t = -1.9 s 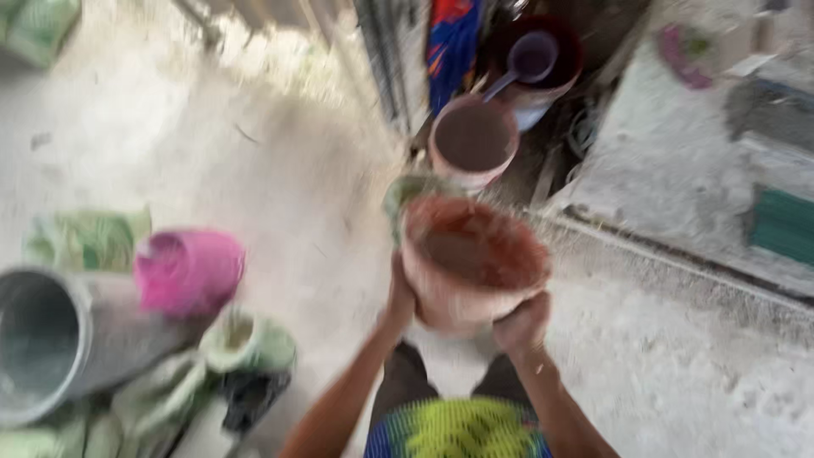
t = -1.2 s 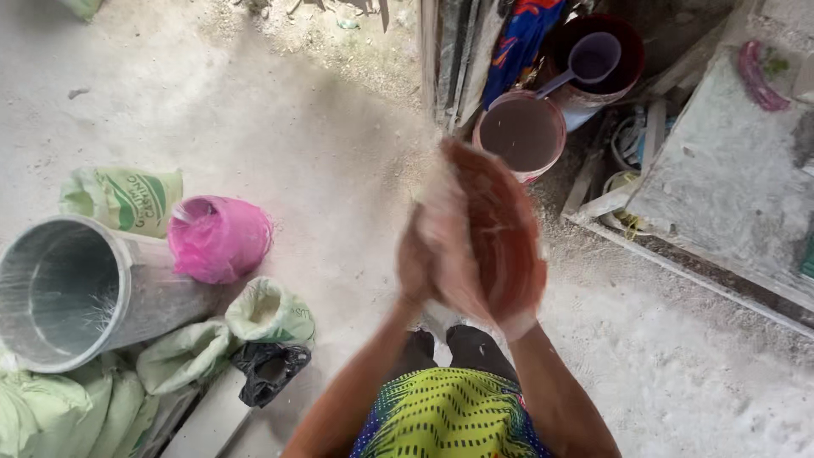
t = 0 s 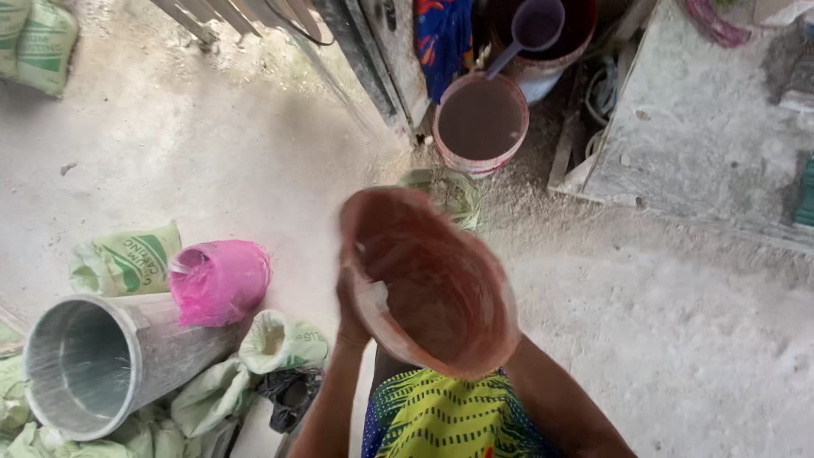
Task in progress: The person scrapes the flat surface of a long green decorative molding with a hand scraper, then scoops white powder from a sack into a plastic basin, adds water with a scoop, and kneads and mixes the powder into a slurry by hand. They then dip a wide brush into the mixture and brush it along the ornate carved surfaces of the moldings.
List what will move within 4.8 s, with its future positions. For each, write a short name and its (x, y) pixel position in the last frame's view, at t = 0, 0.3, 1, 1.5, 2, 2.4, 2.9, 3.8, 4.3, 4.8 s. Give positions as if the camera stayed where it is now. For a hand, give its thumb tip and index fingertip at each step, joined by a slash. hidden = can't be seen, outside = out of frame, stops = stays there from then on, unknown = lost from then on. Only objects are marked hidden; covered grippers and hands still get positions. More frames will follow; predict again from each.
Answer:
orange plastic basin: (429, 282) (424, 297) (464, 263) (476, 149) (659, 107) (683, 127) (730, 124) (517, 173) (475, 159) (450, 189)
left hand: (341, 282)/(332, 245) (354, 268)/(355, 240) (414, 211)/(421, 229) (421, 162)/(427, 158) (585, 257)/(593, 237) (546, 223)/(538, 218) (518, 196)/(507, 185) (461, 163)/(460, 163) (436, 173)/(431, 166) (430, 208)/(415, 204)
right hand: (496, 237)/(469, 224) (481, 267)/(445, 261) (544, 266)/(536, 277) (494, 180)/(532, 151) (661, 199)/(677, 177) (692, 197)/(691, 184) (708, 205)/(778, 176) (582, 175)/(583, 179) (541, 158)/(544, 159) (501, 86)/(502, 90)

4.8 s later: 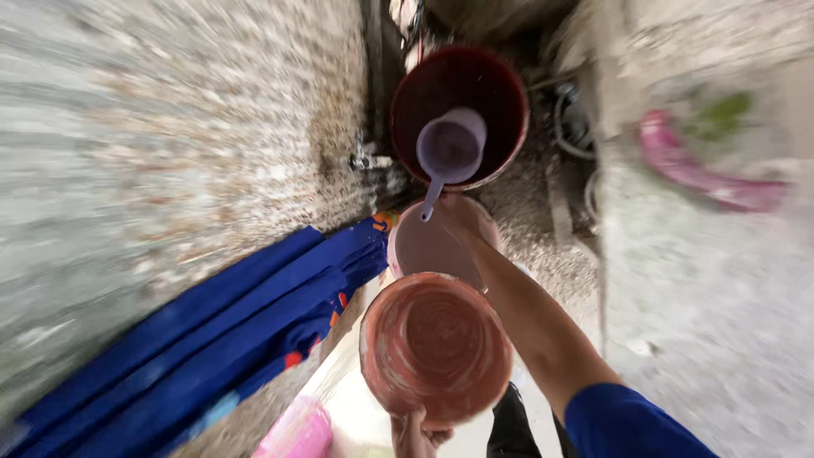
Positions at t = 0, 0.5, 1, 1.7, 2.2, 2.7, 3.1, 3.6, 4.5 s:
orange plastic basin: (435, 350) (460, 354) (462, 349) (454, 323) (441, 273) (430, 231) (434, 240) (433, 233) (412, 401)
purple water scoop: (450, 148) (459, 92) (466, 99) (449, 122) (458, 135) (461, 178) (465, 184) (459, 158) (391, 230)
left hand: (419, 407)/(404, 387) (443, 406)/(424, 384) (447, 404)/(425, 384) (438, 375)/(421, 361) (427, 318)/(409, 307) (419, 273)/(399, 264) (421, 281)/(410, 272) (426, 281)/(412, 265) (397, 452)/(400, 443)
right hand: (438, 197)/(442, 190) (468, 143)/(482, 124) (488, 154)/(499, 120) (466, 150)/(478, 151) (485, 160)/(493, 183) (510, 203)/(511, 186) (500, 222)/(515, 196) (487, 197)/(493, 194) (398, 369)/(411, 356)

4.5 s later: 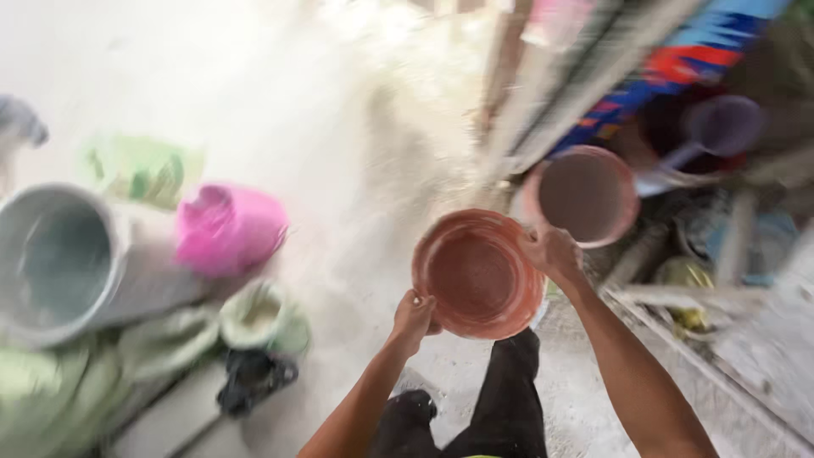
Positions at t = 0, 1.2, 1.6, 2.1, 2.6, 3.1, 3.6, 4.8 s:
orange plastic basin: (477, 274) (280, 240) stops
open green sack of white powder: (263, 319) (263, 319) (277, 319) (281, 310) (302, 296) (288, 294) (281, 296) (279, 295)
left hand: (433, 295)/(430, 294) (241, 246)/(231, 246) (222, 312)/(215, 310) (231, 325)/(224, 325) (288, 321)/(288, 323) (283, 314)/(283, 319) (268, 312)/(268, 312) (279, 301)/(275, 315)
right hand: (520, 235)/(529, 239) (297, 226)/(309, 222) (233, 284)/(257, 278) (257, 278)/(256, 268) (268, 320)/(257, 318) (294, 322)/(287, 324) (285, 308)/(288, 316) (282, 289)/(278, 286)

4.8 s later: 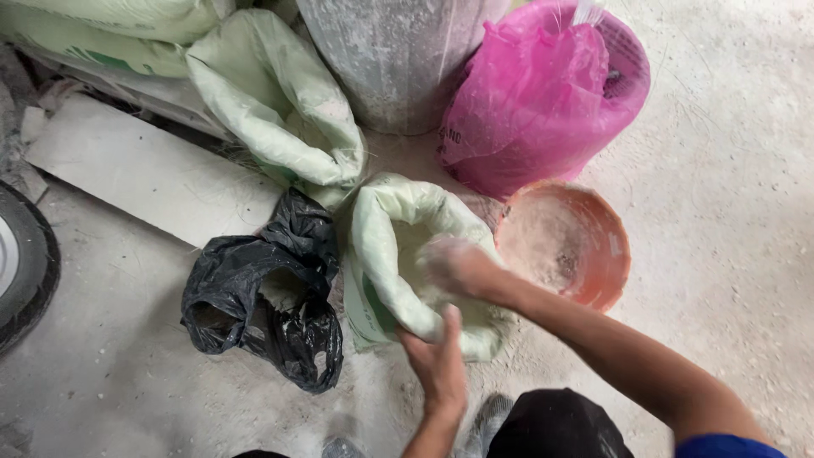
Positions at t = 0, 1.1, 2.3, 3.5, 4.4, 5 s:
left hand: (444, 306)/(402, 297) (447, 308)/(436, 290) (449, 308)/(426, 293) (459, 298)/(433, 275) (454, 307)/(439, 286) (455, 308)/(438, 287)
right hand: (437, 268)/(436, 257) (447, 271)/(433, 267) (384, 260)/(378, 247) (559, 236)/(552, 228) (377, 266)/(371, 256) (405, 280)/(394, 279)

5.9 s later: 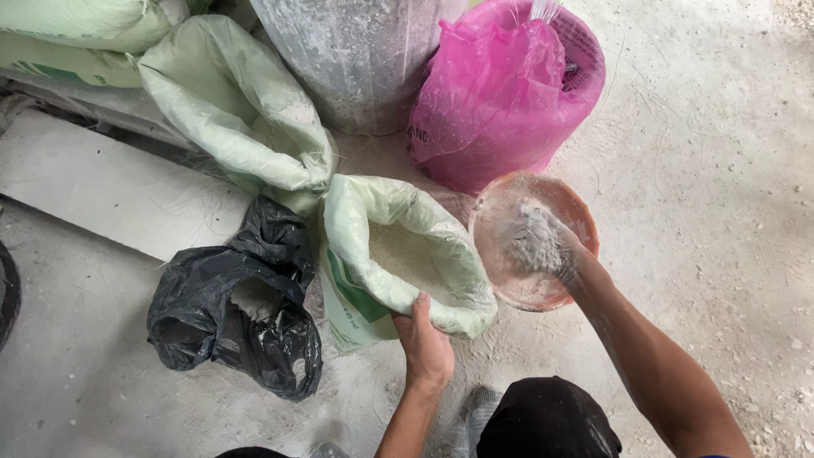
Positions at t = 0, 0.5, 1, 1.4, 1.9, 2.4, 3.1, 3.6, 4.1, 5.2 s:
orange plastic basin: (533, 240) (533, 240) (533, 240) (533, 240) (533, 240) (533, 240) (533, 240) (533, 240) (533, 240) outside
open green sack of white powder: (404, 258) (404, 260) (400, 258) (381, 256) (379, 253) (429, 384) stops
left hand: (421, 297)/(402, 277) (420, 299)/(404, 280) (415, 299)/(399, 281) (388, 295)/(380, 282) (409, 303)/(382, 290) (304, 285)/(226, 263) (276, 262)/(232, 238) (271, 274)/(240, 247) (439, 236)/(427, 208) (549, 443)/(523, 388)
right hand: (528, 205)/(511, 204) (548, 212)/(538, 207) (554, 221)/(554, 221) (538, 228)/(538, 223) (495, 207)/(494, 198) (247, 288)/(245, 303) (273, 340)/(274, 356) (472, 203)/(475, 218) (537, 224)/(531, 217) outside

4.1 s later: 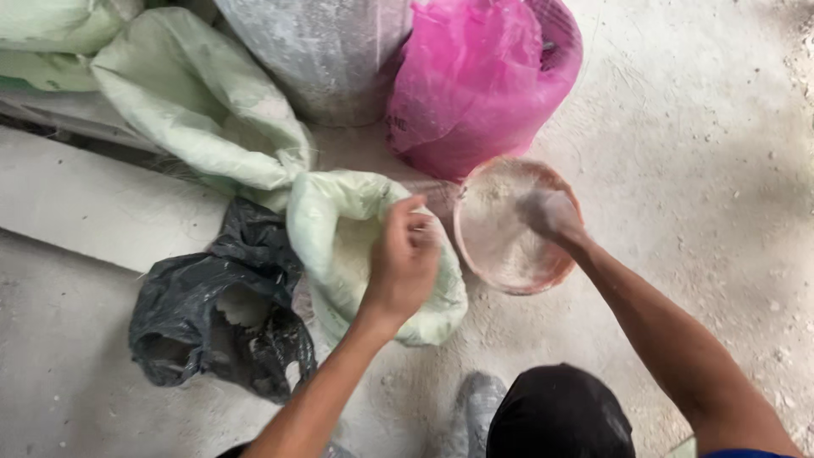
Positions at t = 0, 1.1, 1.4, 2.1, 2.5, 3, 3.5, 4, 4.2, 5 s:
orange plastic basin: (518, 225) outside hidden hidden hidden hidden hidden hidden hidden hidden
left hand: (428, 228)/(414, 200) (553, 432)/(523, 378) outside unknown
right hand: (524, 207)/(518, 200) outside outside unknown

